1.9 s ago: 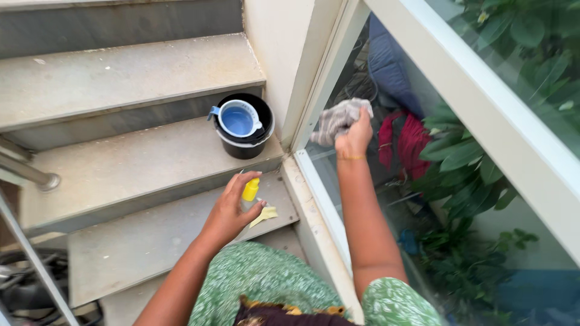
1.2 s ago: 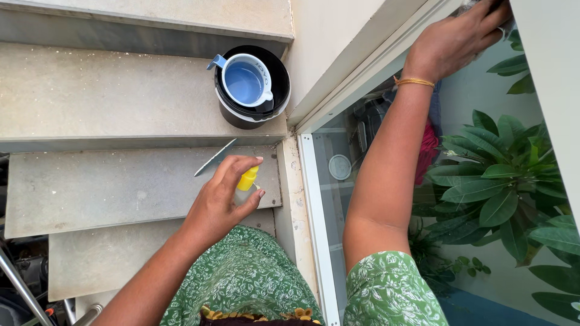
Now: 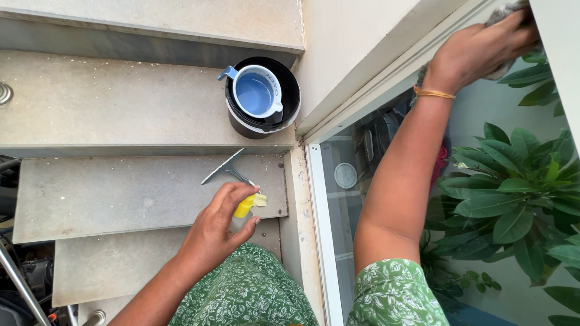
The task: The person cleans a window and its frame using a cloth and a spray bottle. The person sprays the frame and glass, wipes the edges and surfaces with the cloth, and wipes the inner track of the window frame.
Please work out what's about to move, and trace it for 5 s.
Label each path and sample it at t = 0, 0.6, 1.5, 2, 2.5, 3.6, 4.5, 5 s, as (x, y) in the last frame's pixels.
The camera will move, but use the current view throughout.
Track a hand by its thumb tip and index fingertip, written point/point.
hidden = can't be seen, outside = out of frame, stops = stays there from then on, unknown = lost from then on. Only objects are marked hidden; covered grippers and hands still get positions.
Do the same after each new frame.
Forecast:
grey checked cloth: (506, 32) (329, 134) (314, 145) (412, 102) (310, 193) (260, 175) (270, 202) (303, 215)
clear spray bottle with yellow cap: (240, 215) (250, 207) (220, 213) (228, 205) (241, 211) (254, 214) (255, 200) (288, 214)
left hand: (258, 222)/(257, 183) (267, 215)/(268, 180) (238, 219)/(236, 186) (246, 212)/(242, 180) (255, 219)/(256, 189) (263, 221)/(265, 198) (263, 207)/(265, 186) (294, 222)/(301, 201)
right hand: (499, 26)/(532, 3) (352, 126)/(345, 122) (316, 157)/(315, 138) (394, 129)/(402, 107) (322, 178)/(319, 172) (268, 188)/(270, 185) (289, 211)/(292, 208) (312, 203)/(310, 207)

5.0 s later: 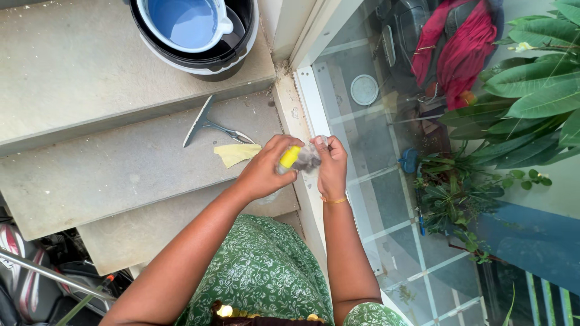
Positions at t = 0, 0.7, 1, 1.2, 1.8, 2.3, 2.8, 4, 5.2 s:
grey checked cloth: (309, 157) (315, 167) (304, 168) (298, 174) (276, 179) (270, 170) (275, 166) (273, 161) (321, 104)
clear spray bottle with yellow cap: (285, 165) (283, 177) (270, 177) (269, 183) (259, 191) (251, 193) (276, 176) (257, 167) (262, 131)
left hand: (294, 174)/(299, 144) (299, 188)/(300, 155) (286, 186)/(291, 150) (282, 192)/(292, 155) (276, 193)/(279, 167) (273, 182)/(272, 157) (288, 185)/(283, 137) (263, 188)/(276, 151) (267, 145)/(269, 101)
right hand: (318, 139)/(317, 144) (338, 148)/(330, 148) (309, 166)/(305, 161) (305, 167)/(296, 166) (292, 174)/(281, 165) (286, 170)/(271, 161) (283, 173)/(272, 160) (295, 159)/(282, 149) (327, 77)/(328, 70)

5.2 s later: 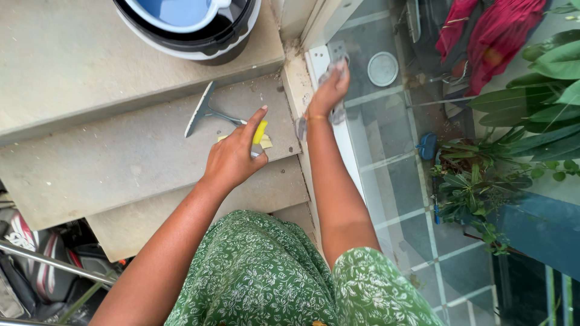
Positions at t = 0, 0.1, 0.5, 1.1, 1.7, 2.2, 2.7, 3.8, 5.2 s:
grey checked cloth: (332, 100) (325, 84) (313, 85) (316, 84) (319, 85) (325, 78) (326, 88) (319, 88) (321, 86)
clear spray bottle with yellow cap: (256, 143) (258, 135) (259, 131) (263, 130) (264, 128) (265, 126) (267, 129) (267, 128) (263, 133)
left hand: (263, 158)/(263, 107) (265, 151)/(265, 102) (265, 146)/(263, 98) (264, 147)/(266, 102) (263, 145)/(264, 100) (264, 144)/(265, 99) (265, 147)/(267, 102) stops
right hand: (339, 69)/(339, 60) (324, 56)/(333, 45) (306, 67)/(311, 45) (309, 74)/(319, 49) (313, 75)/(321, 52) (319, 77)/(324, 48) (324, 78)/(332, 50) (321, 87)/(318, 60) (313, 65)/(325, 42)

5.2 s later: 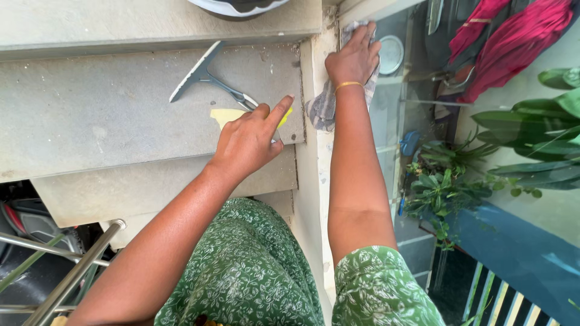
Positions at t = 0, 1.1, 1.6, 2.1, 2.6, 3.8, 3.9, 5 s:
grey checked cloth: (343, 80) (345, 74) (353, 82) (353, 62) (345, 67) (326, 212) (325, 209) (319, 229)
clear spray bottle with yellow cap: (279, 125) (276, 131) (270, 130) (271, 130) (275, 127) (295, 163) (296, 165) (310, 200)
left hand: (274, 144)/(289, 95) (270, 150)/(283, 104) (264, 150)/(277, 103) (265, 150)/(277, 103) (267, 149)/(291, 103) (278, 183)/(316, 152) (279, 184)/(318, 154) (284, 210)/(326, 191)
right hand: (341, 54)/(361, 31) (351, 69)/(349, 42) (335, 78)/(350, 52) (348, 72)/(358, 40) (331, 83)/(345, 59) (307, 214)/(331, 210) (305, 211)/(328, 209) (310, 222)/(313, 218)

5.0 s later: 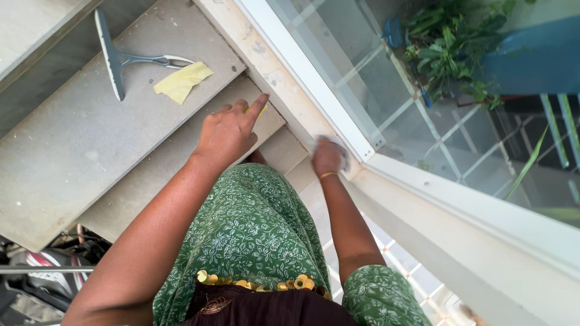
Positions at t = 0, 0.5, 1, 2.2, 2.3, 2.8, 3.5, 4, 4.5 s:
grey checked cloth: (335, 152) (321, 166) (352, 143) (339, 163) (342, 154) (342, 152) (326, 182) (331, 180) (331, 178)
clear spray bottle with yellow cap: (258, 111) (285, 130) (322, 140) (320, 153) (319, 151) (322, 154) (352, 154) (363, 149) (359, 145)
left hand: (244, 135)/(264, 93) (272, 151)/(293, 113) (303, 155)/(328, 125) (307, 169)/(328, 143) (309, 169)/(329, 145) (309, 171)/(330, 149) (345, 162)/(360, 153) (355, 157)/(370, 148) (351, 153)/(372, 143)
right hand: (323, 151)/(325, 146) (327, 169)/(331, 162) (342, 152)/(360, 144) (351, 164)/(360, 161) (341, 156)/(353, 150) (337, 154)/(353, 148) (335, 184)/(339, 181) stops

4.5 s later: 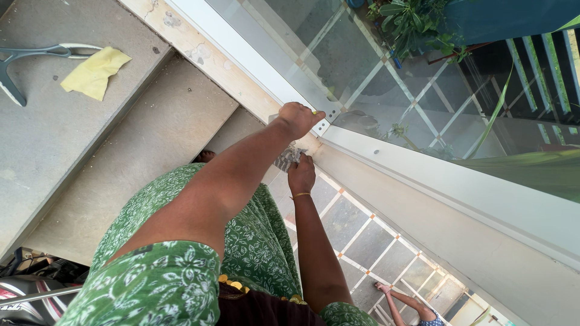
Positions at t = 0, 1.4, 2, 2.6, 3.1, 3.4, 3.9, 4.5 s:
grey checked cloth: (289, 158) (291, 128) (290, 126) (282, 123) (279, 127) (304, 117) (252, 95) (245, 52)
clear spray bottle with yellow cap: (308, 115) (237, 104) (235, 106) (234, 107) (223, 107) (209, 109) (171, 104) hidden
left hand: (300, 126)/(322, 111) (232, 120)/(248, 92) (229, 122)/(245, 94) (228, 123)/(244, 97) (219, 125)/(233, 95) (207, 128)/(218, 97) (173, 125)/(167, 86) (171, 131)/(167, 95)
right hand: (295, 164)/(301, 155) (306, 128)/(320, 117) (305, 125)/(321, 113) (291, 119)/(304, 99) (289, 121)/(300, 98) (281, 111)/(300, 91) (262, 99)/(271, 74) (247, 68)/(236, 47)

